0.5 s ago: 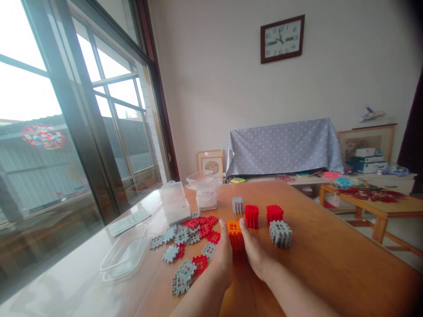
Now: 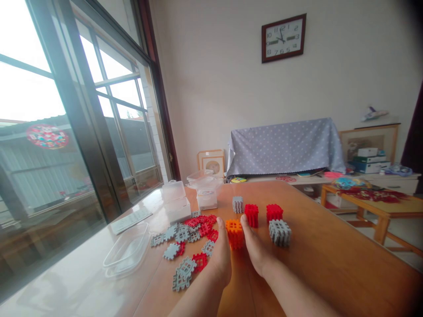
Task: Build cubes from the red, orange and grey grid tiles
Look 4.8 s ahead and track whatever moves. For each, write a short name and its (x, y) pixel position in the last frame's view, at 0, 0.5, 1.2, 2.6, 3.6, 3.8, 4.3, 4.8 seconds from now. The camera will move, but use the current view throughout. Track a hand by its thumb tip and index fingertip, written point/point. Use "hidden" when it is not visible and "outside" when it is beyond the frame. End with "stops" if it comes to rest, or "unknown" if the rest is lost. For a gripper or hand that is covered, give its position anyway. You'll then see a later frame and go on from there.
orange grid tile stack: (234, 234) (234, 234) (234, 231) (230, 214) stops
left hand: (220, 224)/(230, 221) (220, 226)/(226, 224) (247, 259)/(246, 261) (241, 230)/(237, 230) (231, 232)/(231, 231) (213, 228)/(215, 226) (187, 225)/(190, 224) (202, 241)/(206, 241)
right hand: (244, 221)/(238, 216) (252, 218)/(244, 217) (260, 215)/(249, 217) (260, 213)/(251, 216) (243, 220)/(239, 230) (234, 229)/(236, 241) (232, 234)/(237, 245) (223, 240)/(227, 242)

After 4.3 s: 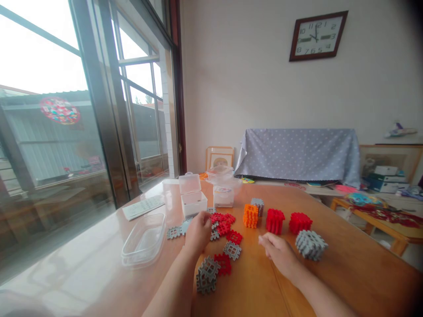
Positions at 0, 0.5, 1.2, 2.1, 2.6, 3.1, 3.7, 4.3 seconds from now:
red grid tile: (234, 237) (234, 237) (235, 233) (246, 247) hidden hidden (247, 250) (247, 250)
red grid tile: (223, 263) (223, 263) (223, 263) (223, 263) (223, 266) (224, 251) (236, 232) (235, 230)
left hand: (209, 221)/(212, 220) (227, 240)/(230, 240) (227, 249)/(230, 247) (217, 240)/(222, 238) (218, 234)/(220, 237) (224, 230)/(225, 232) (230, 227)/(230, 229) (230, 227)/(230, 226)
right hand: (261, 238)/(265, 250) (249, 242)/(252, 245) (242, 236)/(244, 237) (249, 256)/(240, 243) (230, 276)/(226, 263) (232, 247)/(235, 257) (245, 225)/(240, 232) (243, 231)/(240, 224)

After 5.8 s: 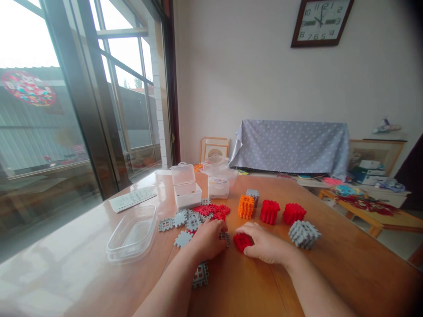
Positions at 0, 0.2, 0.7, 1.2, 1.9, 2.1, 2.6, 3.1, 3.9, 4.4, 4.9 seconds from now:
red grid tile: hidden hidden (220, 220) (229, 228) (236, 219) (236, 221) (234, 234) (223, 280) (234, 242) (230, 263) (232, 259)
left hand: (221, 243)/(227, 234) (216, 245)/(224, 238) (220, 233)/(225, 226) (222, 238)/(228, 226) (238, 223)/(234, 213) (236, 221)/(232, 219) (236, 222)/(232, 220) (224, 221)/(223, 216) (234, 221)/(231, 226) (234, 234)/(234, 233) (238, 280)/(235, 257)
right hand: (249, 252)/(236, 236) (249, 257)/(240, 243) (239, 240)/(237, 225) (241, 232)/(237, 223) (245, 217)/(239, 213) (246, 217)/(240, 211) (245, 232)/(239, 215) (228, 274)/(230, 260) (243, 254)/(235, 238) (247, 237)/(239, 229) (249, 253)/(238, 235)

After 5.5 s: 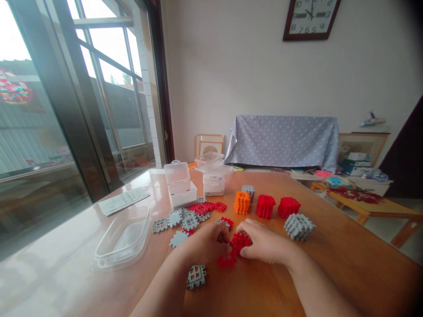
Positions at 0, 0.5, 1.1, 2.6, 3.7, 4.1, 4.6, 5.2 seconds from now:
red grid tile: (227, 258) (226, 228) (242, 234) hidden hidden hidden hidden hidden
red grid tile: (227, 224) (227, 224) (227, 224) (226, 225) (235, 217) (241, 229) (241, 240) hidden
left hand: (228, 250)/(229, 246) (230, 223)/(222, 218) (221, 219)/(219, 218) (222, 228)/(222, 230) (231, 218)/(228, 220) (232, 219)/(230, 218) (227, 221)/(225, 218) (208, 212)/(208, 210)
right hand: (246, 253)/(241, 240) (243, 238)/(236, 228) (243, 245)/(238, 226) (240, 218)/(238, 214) (242, 224)/(238, 207) (243, 239)/(235, 222) (245, 260)/(238, 240) (242, 254)/(238, 233)

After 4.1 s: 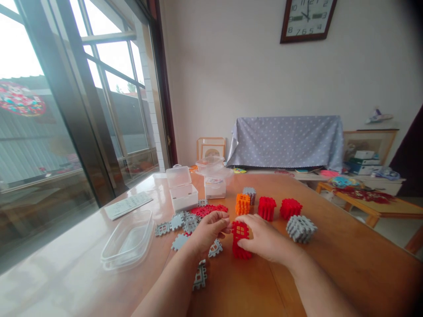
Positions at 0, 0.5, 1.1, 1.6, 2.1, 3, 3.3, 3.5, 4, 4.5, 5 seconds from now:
red grid tile: (241, 232) (241, 243) hidden hidden hidden hidden hidden hidden hidden hidden hidden
red grid tile: hidden hidden hidden hidden (209, 218) (236, 223) (242, 233) (243, 239) (241, 243) hidden hidden
left hand: (231, 221)/(229, 221) (227, 224)/(224, 221) (209, 215)/(208, 213) (206, 221)/(206, 226) (208, 225)/(208, 222) (235, 236)/(237, 216) (245, 245)/(241, 227) (230, 230)/(233, 227) (228, 242)/(232, 237) (238, 260)/(235, 239) (241, 256)/(235, 233)
right hand: (242, 242)/(235, 224) (245, 263)/(238, 242) (243, 257)/(238, 236) (239, 230)/(237, 223) (239, 226)/(236, 221) (239, 229)/(231, 219) (242, 226)/(237, 223) (243, 230)/(239, 225) (242, 233)/(240, 227) (250, 238)/(248, 237) (248, 234)/(248, 235)

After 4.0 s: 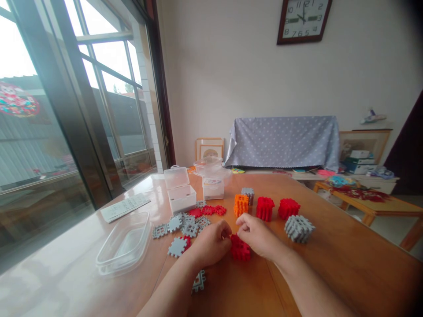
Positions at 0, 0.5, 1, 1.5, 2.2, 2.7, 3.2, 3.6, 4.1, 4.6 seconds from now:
red grid tile: (186, 243) (186, 243) (186, 243) (186, 243) (184, 245) (184, 246) (182, 231) (217, 223) (224, 216) (232, 222)
left hand: (226, 243)/(230, 238) (237, 261)/(234, 240) (239, 257)/(233, 233) (173, 201)/(177, 204) (163, 206)/(165, 207) (161, 206)/(164, 206) (166, 202)/(167, 203) (209, 214)/(211, 215) (216, 220)/(212, 220) (224, 226)/(220, 226)
right hand: (240, 234)/(238, 228) (248, 238)/(247, 238) (247, 234)/(247, 236) (230, 234)/(226, 232) (176, 258)/(181, 246) (177, 255)/(182, 245) (183, 227)/(186, 234) (214, 211)/(217, 222) (228, 225)/(229, 206) (235, 230)/(232, 210)

